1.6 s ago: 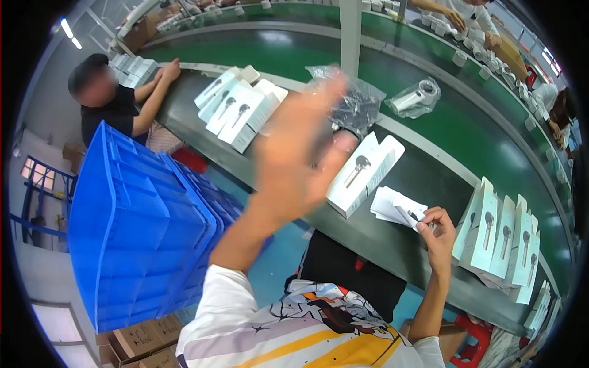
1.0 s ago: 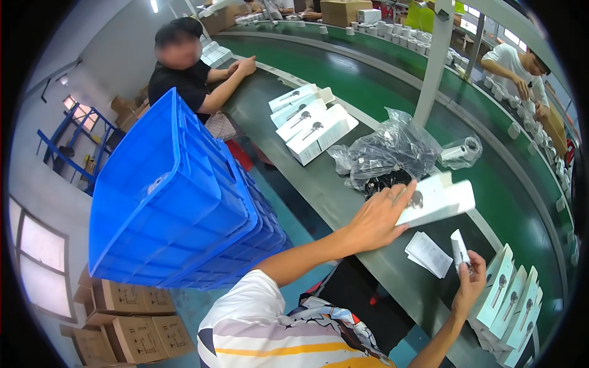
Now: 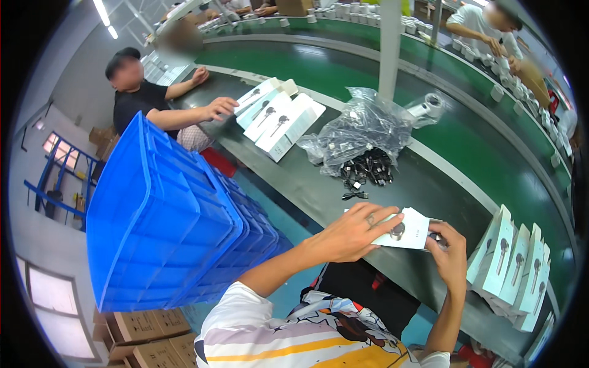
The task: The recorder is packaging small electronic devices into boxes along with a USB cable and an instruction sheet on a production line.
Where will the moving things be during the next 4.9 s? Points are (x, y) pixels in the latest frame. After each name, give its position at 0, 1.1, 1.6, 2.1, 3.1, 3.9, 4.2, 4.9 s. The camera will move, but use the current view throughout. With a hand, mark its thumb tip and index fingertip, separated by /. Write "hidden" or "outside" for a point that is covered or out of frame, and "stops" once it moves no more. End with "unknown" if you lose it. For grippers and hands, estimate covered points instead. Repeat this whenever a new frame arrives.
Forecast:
pale mint product box: (396, 229) (282, 108) stops
coiled black USB cable: (354, 195) (354, 195) (350, 196) (357, 192) (420, 228) (421, 228) (420, 237) (418, 232)
white instruction sheet: (423, 229) (423, 229) (423, 229) (423, 229) (423, 229) (418, 228) (420, 228) (417, 239)
left hand: (374, 247)/(403, 218) (275, 119)/(265, 92) (315, 150)/(322, 129) (249, 362)/(259, 356) (408, 233)/(421, 215) (414, 219)/(413, 215) (418, 241)/(417, 231) (412, 239)/(409, 235)
right hand: (429, 243)/(429, 231) (432, 246)/(430, 238) (359, 206)/(363, 192) (364, 203)/(367, 196) (425, 235)/(429, 231) (425, 235)/(429, 231) (425, 241)/(429, 237) (403, 268)/(421, 232)

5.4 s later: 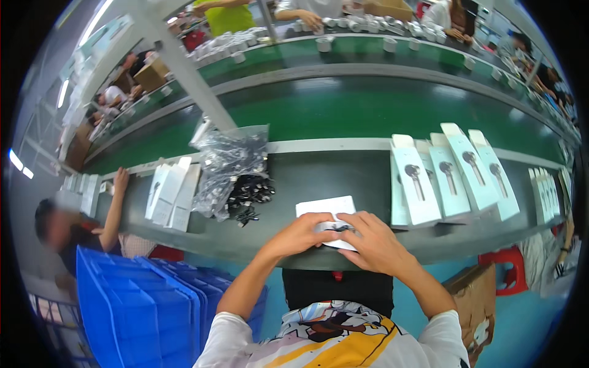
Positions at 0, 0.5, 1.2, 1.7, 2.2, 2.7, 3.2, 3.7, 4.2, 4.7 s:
pale mint product box: (415, 182) (415, 182) (415, 182) (415, 182) (415, 182) (415, 182) (421, 180) (409, 189) (369, 184) (323, 214)
coiled black USB cable: (339, 228) (340, 229) (364, 218) (446, 163) (457, 160) (446, 162) (434, 164) (423, 167) (393, 135) (321, 78)
white instruction sheet: (338, 234) (328, 236) (336, 226) (435, 156) (448, 147) (447, 142) (435, 157) (411, 163) (369, 135) (276, 88)
left hand: (337, 236)/(333, 234) (344, 239)/(339, 237) (335, 213)/(341, 201) (87, 125)/(37, 176) (201, 89)/(132, 75) (322, 138)/(265, 85) (420, 201)/(403, 174) (405, 182)/(390, 165) (375, 194)/(363, 167) (328, 235)/(315, 198)
right hand: (345, 255)/(344, 240) (347, 245)/(353, 236) (369, 225)/(366, 213) (455, 175)/(453, 155) (464, 164)/(465, 146) (462, 158)/(462, 141) (448, 167)/(445, 152) (429, 176)/(428, 159) unknown

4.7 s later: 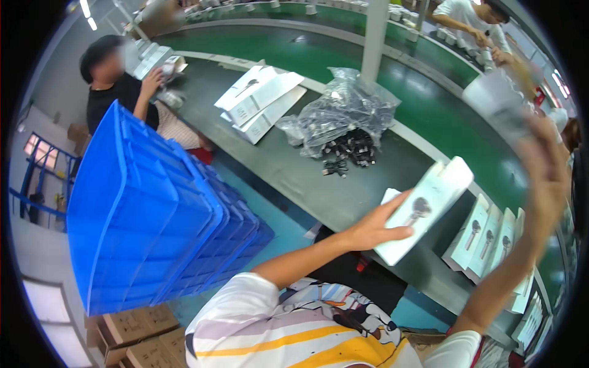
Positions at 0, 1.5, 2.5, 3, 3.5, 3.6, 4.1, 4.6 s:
pale mint product box: (421, 213) (365, 227) (307, 174) (302, 158) (275, 122) (262, 105) (240, 79) (258, 79)
white instruction sheet: (497, 103) (418, 206) hidden hidden hidden hidden hidden hidden
left hand: (409, 233)/(410, 191) (356, 244)/(382, 201) (300, 210)/(304, 169) (288, 194)/(297, 167) (268, 168)/(265, 136) (261, 150)/(254, 119) (247, 96)/(239, 83) (253, 84)/(249, 74)
right hand: (500, 154)/(502, 125) (411, 219)/(402, 212) (359, 221)/(356, 221) (347, 230)/(342, 227) (345, 228)/(341, 224) (344, 227)/(341, 223) (338, 216)/(333, 204) (330, 246)/(326, 242)

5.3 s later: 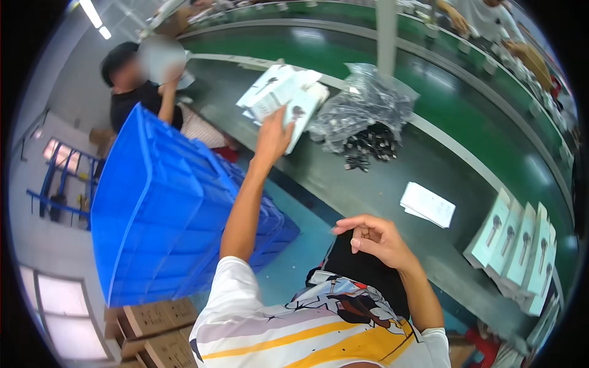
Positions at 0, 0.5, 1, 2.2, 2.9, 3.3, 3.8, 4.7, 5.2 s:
pale mint product box: (302, 113) (309, 106) (305, 99) (298, 107) stops
coiled black USB cable: (357, 162) (357, 162) (360, 158) (418, 240) (428, 207) (433, 209) (430, 203) (435, 203) (439, 207)
left hand: (295, 128)/(285, 108) (299, 126)/(291, 104) (299, 118)/(291, 99) (343, 340)/(388, 240) (412, 217)/(422, 180) (414, 219)/(425, 194) (419, 213)/(429, 193) (428, 190)/(427, 185) (435, 201)/(437, 199)
right hand: (352, 244)/(339, 223) (365, 188)/(361, 175) (356, 175)/(356, 170) (425, 228)/(425, 224) (435, 216)/(437, 206) (438, 219)/(439, 203) (439, 214)/(438, 202) (443, 216)/(442, 200) (445, 216)/(445, 201)

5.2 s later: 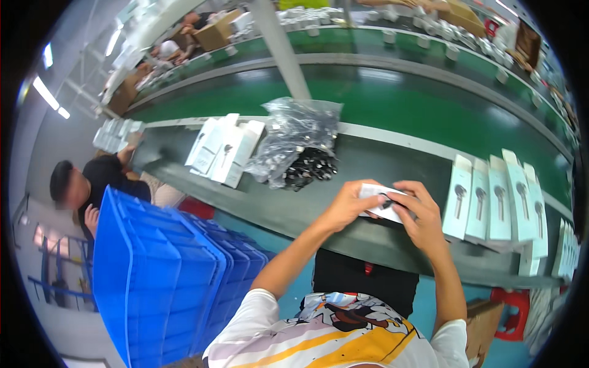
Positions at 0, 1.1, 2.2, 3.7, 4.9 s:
pale mint product box: (457, 199) (457, 199) (456, 192) (400, 197) (236, 144)
coiled black USB cable: (387, 201) (389, 203) (499, 218) hidden hidden
white instruction sheet: (384, 201) (381, 208) (504, 211) hidden hidden
left hand: (383, 197)/(387, 193) (383, 201)/(387, 199) (459, 217)/(454, 177) (357, 216)/(386, 191) (256, 169)/(256, 155)
right hand: (397, 208)/(391, 194) (394, 222)/(401, 211) (496, 233)/(501, 231) (412, 223)/(410, 204) (417, 219)/(411, 212)

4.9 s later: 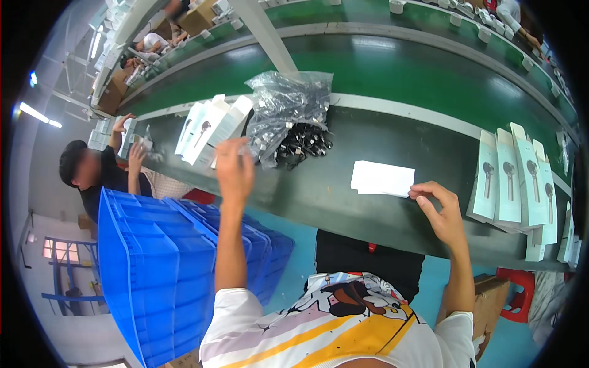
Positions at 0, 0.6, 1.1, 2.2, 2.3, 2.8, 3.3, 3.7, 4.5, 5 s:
coiled black USB cable: hidden (284, 163) (352, 162) (381, 179) (380, 181) (381, 179) (383, 178) hidden hidden hidden
white instruction sheet: (384, 178) (384, 178) (384, 178) (384, 178) (384, 178) (383, 180) (381, 181) (417, 181) (554, 183) (546, 171)
left hand: (246, 153)/(245, 139) (290, 167)/(286, 163) (344, 165)/(345, 161) (371, 191)/(374, 165) (371, 192)/(373, 167) (370, 179)/(369, 174) (369, 173)/(367, 170) (403, 174)/(399, 171) (517, 179)/(500, 133) (528, 179)/(499, 133)
right hand: (421, 199)/(415, 191) (405, 202)/(399, 189) (371, 137)/(363, 99) (394, 186)/(393, 179) (392, 188)/(391, 180) (393, 186)/(392, 178) (388, 189)/(391, 179) (422, 193)/(425, 188) (557, 193)/(552, 190) (549, 179)/(544, 177)

